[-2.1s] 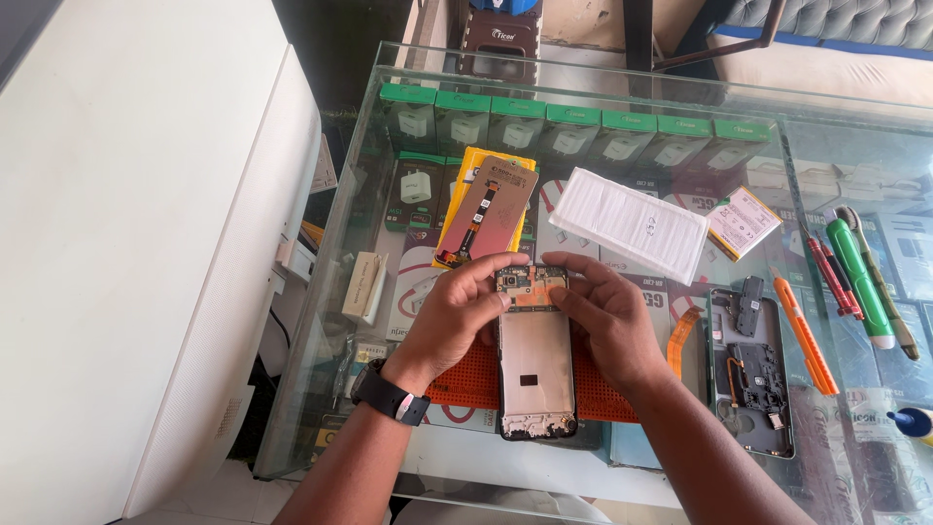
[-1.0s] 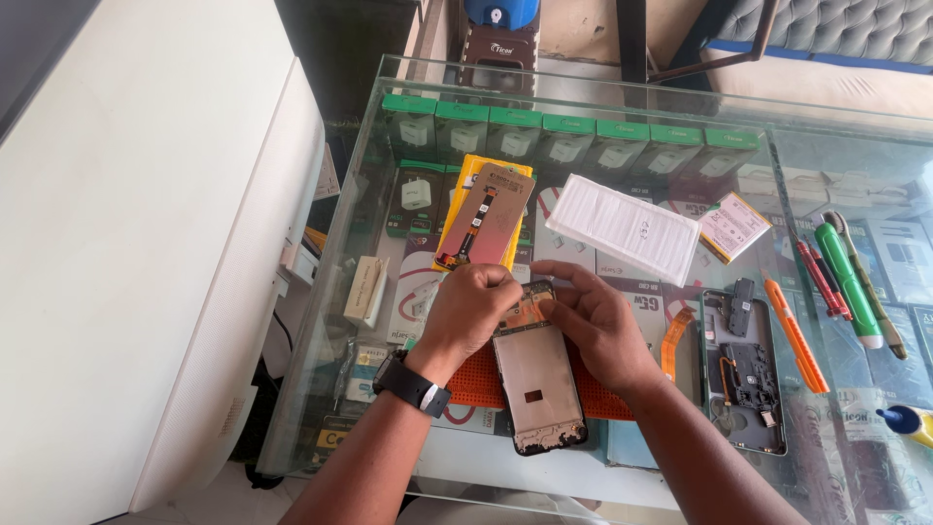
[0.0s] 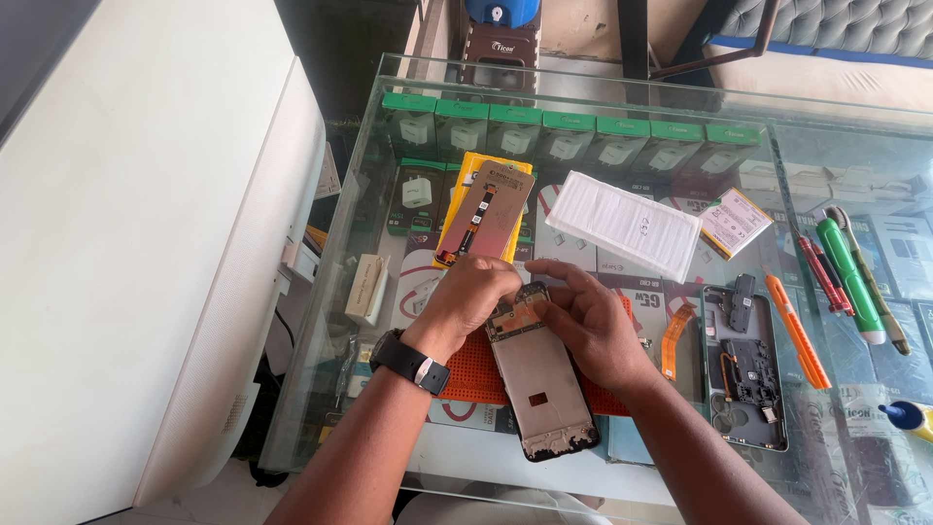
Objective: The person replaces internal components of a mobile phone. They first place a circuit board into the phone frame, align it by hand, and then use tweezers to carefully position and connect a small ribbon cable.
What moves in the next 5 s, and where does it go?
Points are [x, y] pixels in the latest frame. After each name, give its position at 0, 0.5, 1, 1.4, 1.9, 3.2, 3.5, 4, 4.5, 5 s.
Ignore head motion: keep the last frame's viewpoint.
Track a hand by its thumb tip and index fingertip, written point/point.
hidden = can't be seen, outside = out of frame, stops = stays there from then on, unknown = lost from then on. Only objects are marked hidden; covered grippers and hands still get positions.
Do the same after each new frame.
open phone frame with motherboard: [539, 372] [537, 367] [532, 346] [540, 338] [538, 322] [516, 296] [517, 269] stops
left hand: [513, 284]/[499, 304] [520, 287]/[528, 300] [481, 296]/[496, 298] [483, 300]/[493, 300] [496, 272]/[499, 254] [509, 206]/[520, 192] [516, 248]/[506, 199] [513, 251]/[505, 221] [520, 253]/[509, 202] [523, 250]/[510, 193]
right hand: [537, 306]/[529, 269] [549, 293]/[537, 261] [586, 328]/[580, 300] [570, 314]/[561, 303] [569, 278]/[558, 273] [569, 280]/[567, 255] [572, 260]/[584, 231] [575, 258]/[584, 227] [584, 236]/[582, 226] [583, 234]/[582, 226]

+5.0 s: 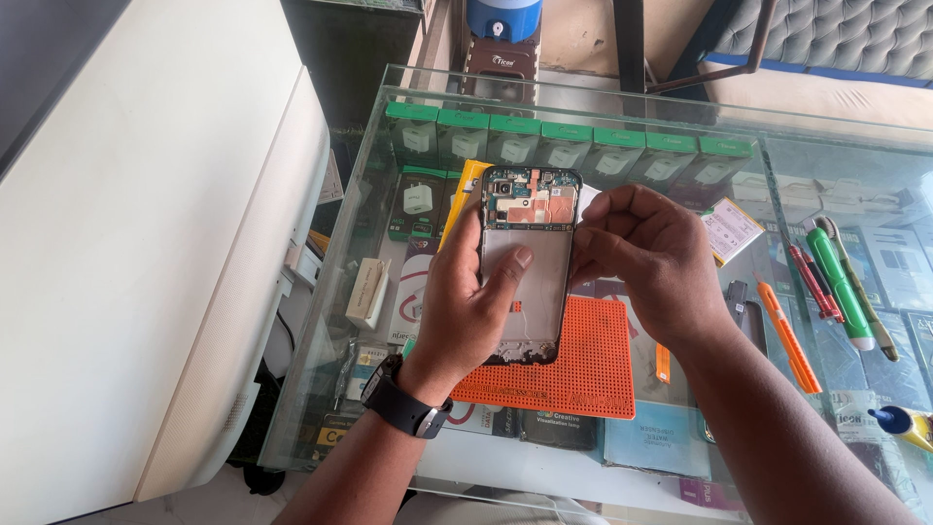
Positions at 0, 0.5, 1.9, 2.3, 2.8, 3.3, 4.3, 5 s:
open phone frame with motherboard: [526, 264] [524, 261] [529, 264] [528, 262] [527, 265] [523, 255] [530, 228] [531, 228]
left hand: [528, 244]/[516, 191] [523, 244]/[515, 196] [528, 246]/[518, 199] [526, 248]/[515, 199] [525, 247]/[513, 196] [522, 240]/[518, 209] [521, 220]/[509, 165] [520, 224]/[509, 159]
right hand: [586, 232]/[584, 224] [577, 250]/[585, 230] [589, 230]/[582, 223] [590, 229]/[580, 224] [583, 242]/[580, 226] [578, 254]/[583, 226] [594, 266]/[597, 222] [591, 263]/[596, 220]

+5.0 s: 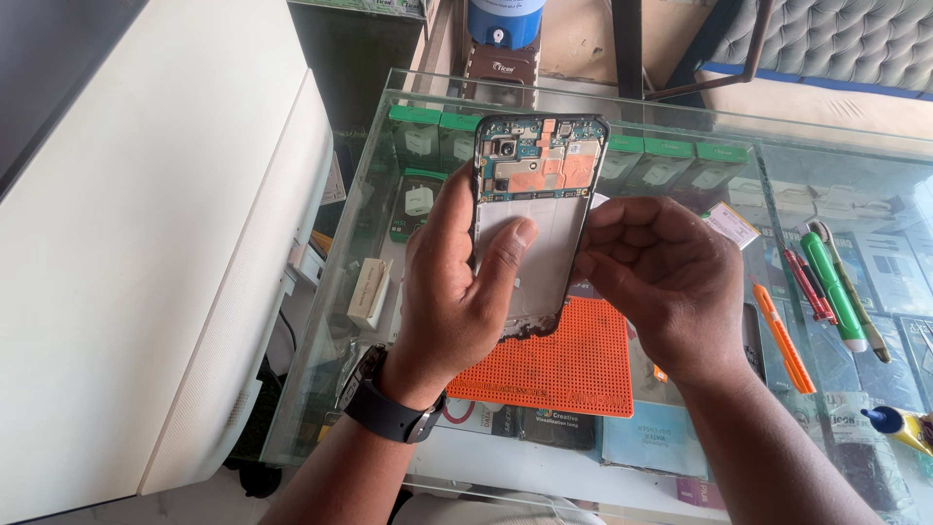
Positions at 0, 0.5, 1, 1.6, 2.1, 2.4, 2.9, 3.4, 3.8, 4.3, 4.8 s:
open phone frame with motherboard: [531, 227] [529, 226] [520, 222] [518, 222] [515, 215] [513, 216] [511, 218] [513, 217] [511, 218] [518, 224] [518, 224]
left hand: [520, 223]/[509, 158] [519, 221]/[501, 154] [516, 211]/[509, 163] [515, 212]/[505, 160] [509, 212]/[494, 159] [510, 211]/[488, 159] [506, 215]/[484, 161] [508, 214]/[483, 158] [509, 214]/[489, 159] [513, 218]/[496, 156] [513, 220]/[497, 160]
right hand: [591, 263]/[596, 220] [588, 269]/[594, 220] [575, 282]/[586, 231] [580, 283]/[586, 237] [584, 273]/[575, 252] [576, 281]/[571, 261] [577, 278]/[571, 261] [576, 278]/[571, 261] [583, 275]/[578, 254] [585, 260]/[580, 249] [582, 266]/[579, 252]

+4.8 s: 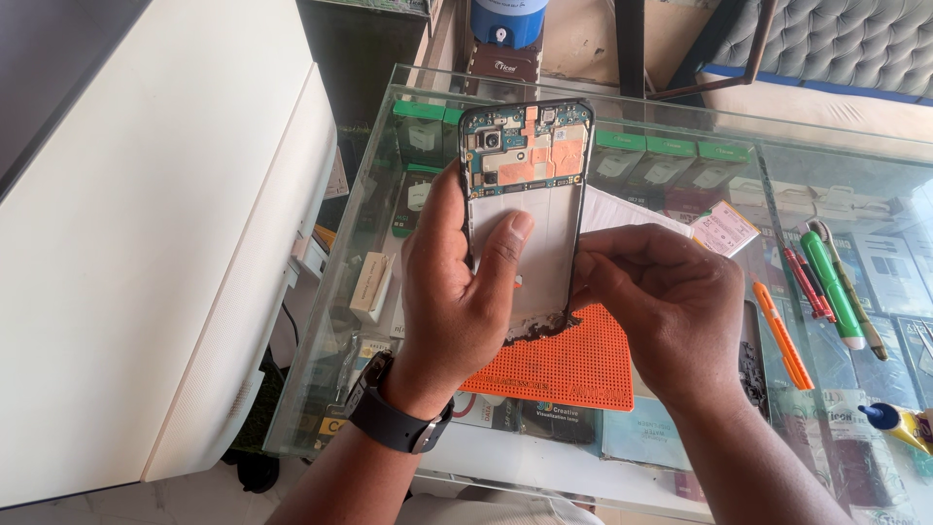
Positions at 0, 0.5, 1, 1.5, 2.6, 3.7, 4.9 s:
open phone frame with motherboard: [523, 222] [514, 217] [512, 210] [510, 208] [483, 210] [475, 223] [477, 237]
left hand: [518, 218]/[503, 158] [511, 207]/[504, 165] [505, 202]/[498, 159] [506, 201]/[498, 162] [475, 197]/[460, 152] [466, 218]/[447, 183] [473, 241]/[451, 197]
right hand: [586, 265]/[583, 251] [584, 284]/[580, 260] [579, 294]/[575, 276] [577, 296]/[573, 279] [579, 331]/[577, 294] [566, 343]/[576, 320] [564, 334]/[589, 284]

